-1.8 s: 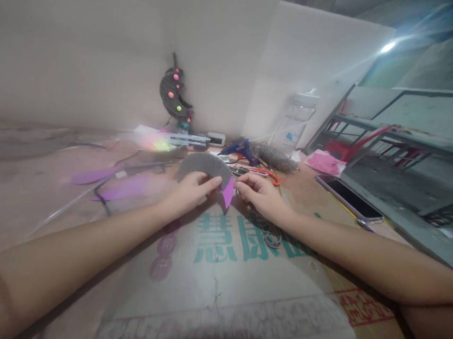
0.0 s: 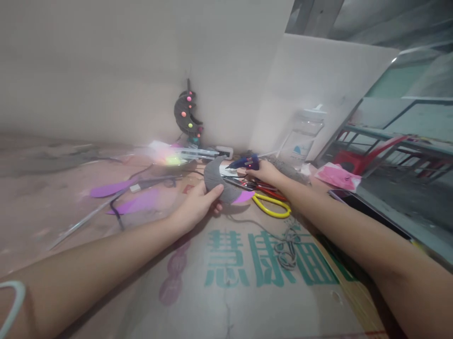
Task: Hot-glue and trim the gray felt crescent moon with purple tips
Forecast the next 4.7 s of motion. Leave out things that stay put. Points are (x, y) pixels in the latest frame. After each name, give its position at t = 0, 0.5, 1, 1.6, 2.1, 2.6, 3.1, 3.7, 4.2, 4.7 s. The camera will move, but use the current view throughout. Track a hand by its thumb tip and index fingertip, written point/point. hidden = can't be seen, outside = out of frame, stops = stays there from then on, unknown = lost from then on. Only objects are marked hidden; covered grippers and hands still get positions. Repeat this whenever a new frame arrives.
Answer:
gray crescent moon with purple tip: (216, 182) (218, 185) (219, 183) (215, 178) (210, 176) stops
dark blue hot glue gun: (248, 163) (259, 157) (244, 158) (287, 164) (270, 204) (267, 205) (267, 206) (267, 206) (268, 205) (269, 202)
left hand: (227, 186)/(222, 190) (228, 185)/(221, 190) (229, 186)/(223, 190) (223, 182)/(215, 189) (215, 180)/(212, 187) stops
right hand: (244, 171)/(247, 168) (255, 168)/(252, 170) (239, 169)/(242, 172) (272, 172)/(266, 174) (260, 211)/(261, 207) (257, 210)/(264, 211) (256, 212)/(264, 211) (255, 210)/(264, 212) (257, 209)/(265, 210) (258, 206)/(261, 205)

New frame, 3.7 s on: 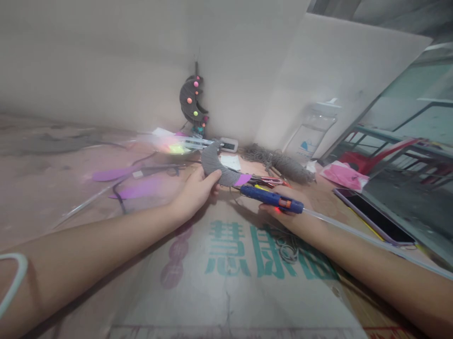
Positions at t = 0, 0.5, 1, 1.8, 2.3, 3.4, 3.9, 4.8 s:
dark blue hot glue gun: (273, 199) (274, 198) (275, 196) (276, 189) (277, 187) (278, 197) (269, 161) (246, 153)
right hand: (259, 204)/(268, 206) (261, 202)/(269, 204) (262, 200)/(265, 199) (264, 194)/(264, 186) (265, 191)/(263, 185) (265, 201)/(269, 200) (264, 168)/(263, 169) (250, 161)/(249, 163)

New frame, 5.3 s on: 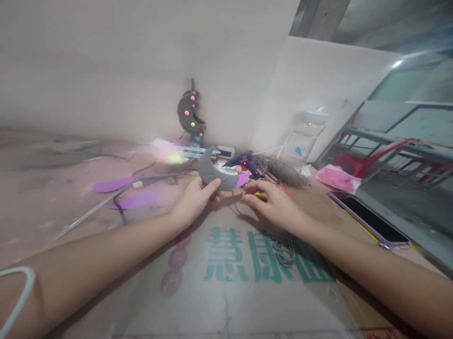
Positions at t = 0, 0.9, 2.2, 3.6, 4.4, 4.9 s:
gray crescent moon with purple tip: (212, 173) (223, 182) (224, 185) (220, 184) (222, 178) (222, 178)
left hand: (222, 181)/(219, 190) (226, 202)/(228, 179) (236, 205)/(227, 180) (212, 180)/(216, 179) (227, 183)/(230, 190) (229, 185)/(231, 192)
right hand: (245, 196)/(245, 194) (242, 212)/(236, 214) (256, 194)/(257, 196) (252, 191)/(251, 194) (250, 192)/(254, 202) (248, 195)/(245, 191)

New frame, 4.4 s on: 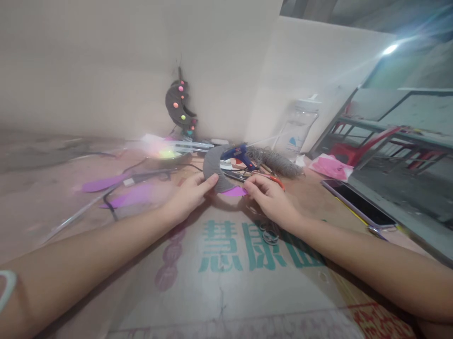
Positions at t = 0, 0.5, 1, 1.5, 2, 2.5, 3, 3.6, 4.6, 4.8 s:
gray crescent moon with purple tip: (214, 170) (215, 171) (218, 174) (220, 174) (225, 177) (231, 171) (228, 171) (224, 170) stops
left hand: (220, 176)/(224, 182) (222, 177)/(225, 184) (225, 180)/(226, 190) (227, 184)/(229, 189) (233, 191)/(234, 194) (231, 204)/(235, 185) (228, 197)/(229, 186) (224, 193)/(223, 184) (226, 197)/(221, 187) (226, 196)/(220, 187)
right hand: (244, 183)/(248, 194) (241, 187)/(238, 183) (239, 189)/(240, 192) (239, 187)/(236, 189) (235, 197)/(239, 204) (239, 189)/(243, 196) (239, 190)/(240, 196) (236, 194)/(235, 193) (250, 180)/(240, 183) (253, 181)/(245, 179)

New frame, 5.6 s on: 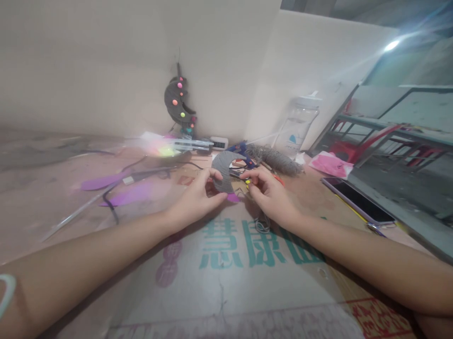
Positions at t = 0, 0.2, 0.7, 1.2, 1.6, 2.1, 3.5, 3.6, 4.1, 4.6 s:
right hand: (253, 185)/(241, 180) (249, 185)/(241, 180) (248, 186)/(240, 181) (253, 188)/(239, 184) (246, 186)/(240, 182) (237, 192)/(234, 195) (242, 185)/(237, 193) (245, 183)/(239, 191) (245, 187)/(241, 184) (245, 187)/(242, 184)

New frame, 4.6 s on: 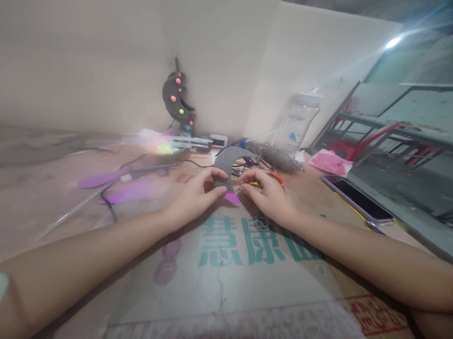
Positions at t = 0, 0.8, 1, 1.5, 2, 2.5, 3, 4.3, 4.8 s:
right hand: (244, 184)/(241, 182) (251, 187)/(244, 184) (246, 184)/(240, 181) (246, 187)/(239, 183) (241, 184)/(235, 181) (232, 197)/(235, 196) (245, 180)/(243, 189) (246, 186)/(240, 183) (232, 195)/(233, 193)

